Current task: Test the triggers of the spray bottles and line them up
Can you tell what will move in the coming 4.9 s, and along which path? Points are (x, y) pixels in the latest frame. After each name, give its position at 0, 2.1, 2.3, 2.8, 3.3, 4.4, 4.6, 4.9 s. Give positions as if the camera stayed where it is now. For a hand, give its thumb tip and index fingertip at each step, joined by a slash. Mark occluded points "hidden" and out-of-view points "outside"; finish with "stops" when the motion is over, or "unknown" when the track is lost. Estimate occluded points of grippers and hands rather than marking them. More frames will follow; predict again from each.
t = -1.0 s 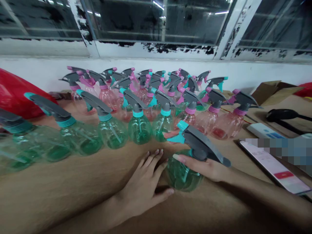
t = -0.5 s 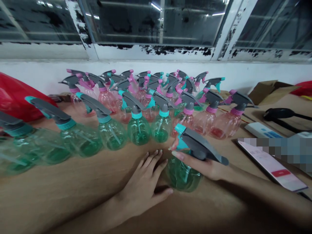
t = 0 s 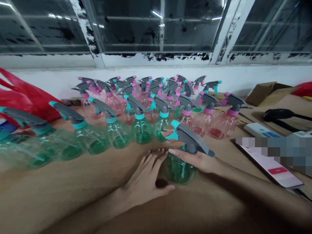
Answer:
green spray bottle with grey and teal trigger: (183, 159) (23, 152) (22, 151) (10, 150) stops
green spray bottle with grey and teal trigger: (24, 148) (18, 152) (19, 151) outside outside (111, 165) (133, 169) (164, 177)
left hand: (171, 187)/(168, 154) outside outside outside (62, 172)/(36, 157) (86, 171)/(38, 150) (120, 190)/(112, 158) (175, 203)/(162, 154)
right hand: (171, 152)/(165, 134) outside outside outside outside (120, 146)/(124, 137) (143, 152)/(145, 141) (167, 167)/(170, 154)

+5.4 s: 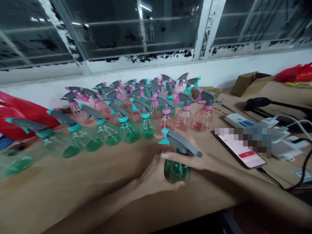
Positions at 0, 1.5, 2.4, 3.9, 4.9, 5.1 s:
green spray bottle with grey and teal trigger: (179, 162) (171, 144) (170, 144) hidden (171, 145) (170, 145)
left hand: (182, 183)/(178, 151) (161, 175)/(159, 149) (161, 175)/(159, 152) stops
right hand: (164, 159)/(164, 143) (162, 137)/(165, 134) (162, 138)/(158, 129) unknown

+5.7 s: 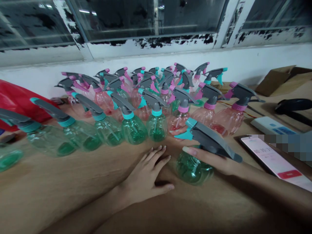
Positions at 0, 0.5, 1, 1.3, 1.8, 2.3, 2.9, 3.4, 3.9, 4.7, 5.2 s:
right hand: (184, 151)/(172, 131) (184, 150)/(174, 133) (185, 151)/(175, 136) (184, 150)/(175, 137) (187, 149)/(178, 139) (186, 150)/(178, 127) (185, 152)/(174, 130) (186, 152)/(174, 131) (186, 151)/(174, 127) (188, 150)/(181, 141) (187, 151)/(176, 134)

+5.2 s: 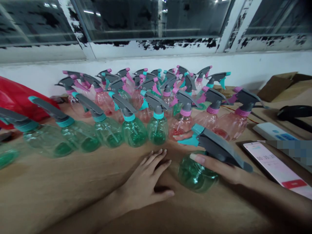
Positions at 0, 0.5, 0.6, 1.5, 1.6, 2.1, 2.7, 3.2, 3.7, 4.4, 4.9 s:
green spray bottle with grey and teal trigger: (201, 168) (201, 168) (201, 168) (202, 169) (203, 169) (203, 169) (191, 177) (82, 209) outside (1, 158) (5, 148)
green spray bottle with grey and teal trigger: (44, 137) (44, 137) (44, 137) (44, 137) (44, 137) (44, 137) (44, 137) (44, 137) (44, 137) (41, 147) (42, 148)
left hand: (172, 194)/(170, 162) (173, 195)/(171, 162) (172, 196)/(170, 162) (173, 195)/(171, 162) (173, 195)/(171, 162) (172, 194)/(172, 161) (172, 196)/(168, 159) (100, 220)/(82, 189) outside outside outside
right hand: (190, 158)/(179, 139) (190, 158)/(179, 136) (190, 158)/(178, 133) (191, 158)/(186, 148) (192, 156)/(190, 154) (190, 160)/(178, 142) (177, 166)/(168, 146) (14, 230)/(34, 192) outside outside/(5, 113) outside/(7, 119)

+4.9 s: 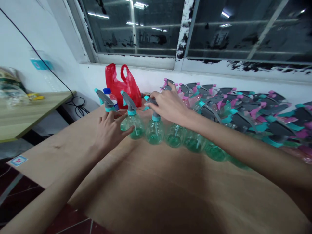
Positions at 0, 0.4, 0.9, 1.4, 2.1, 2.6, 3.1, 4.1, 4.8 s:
green spray bottle with grey and teal trigger: (155, 126) (157, 140) (196, 177) (267, 195) (290, 198) outside (311, 199) outside outside
left hand: (134, 125)/(129, 116) (133, 132)/(127, 117) (205, 206)/(194, 171) outside/(276, 186) outside/(280, 179) (255, 206)/(249, 177) (255, 206)/(250, 178) (255, 207)/(248, 178) (258, 208)/(250, 178)
right hand: (148, 102)/(152, 101) (149, 116)/(152, 112) (207, 164)/(201, 149) outside outside outside outside outside outside/(311, 164)

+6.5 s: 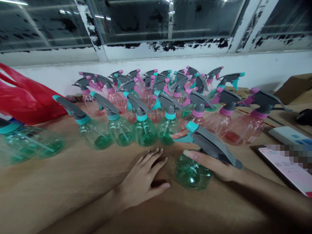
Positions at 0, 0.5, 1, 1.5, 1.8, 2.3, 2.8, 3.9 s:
right hand: (185, 154)/(179, 140) (184, 155)/(178, 140) (185, 155)/(179, 140) (185, 155)/(176, 139) (184, 151)/(184, 151) (185, 156)/(179, 139) stops

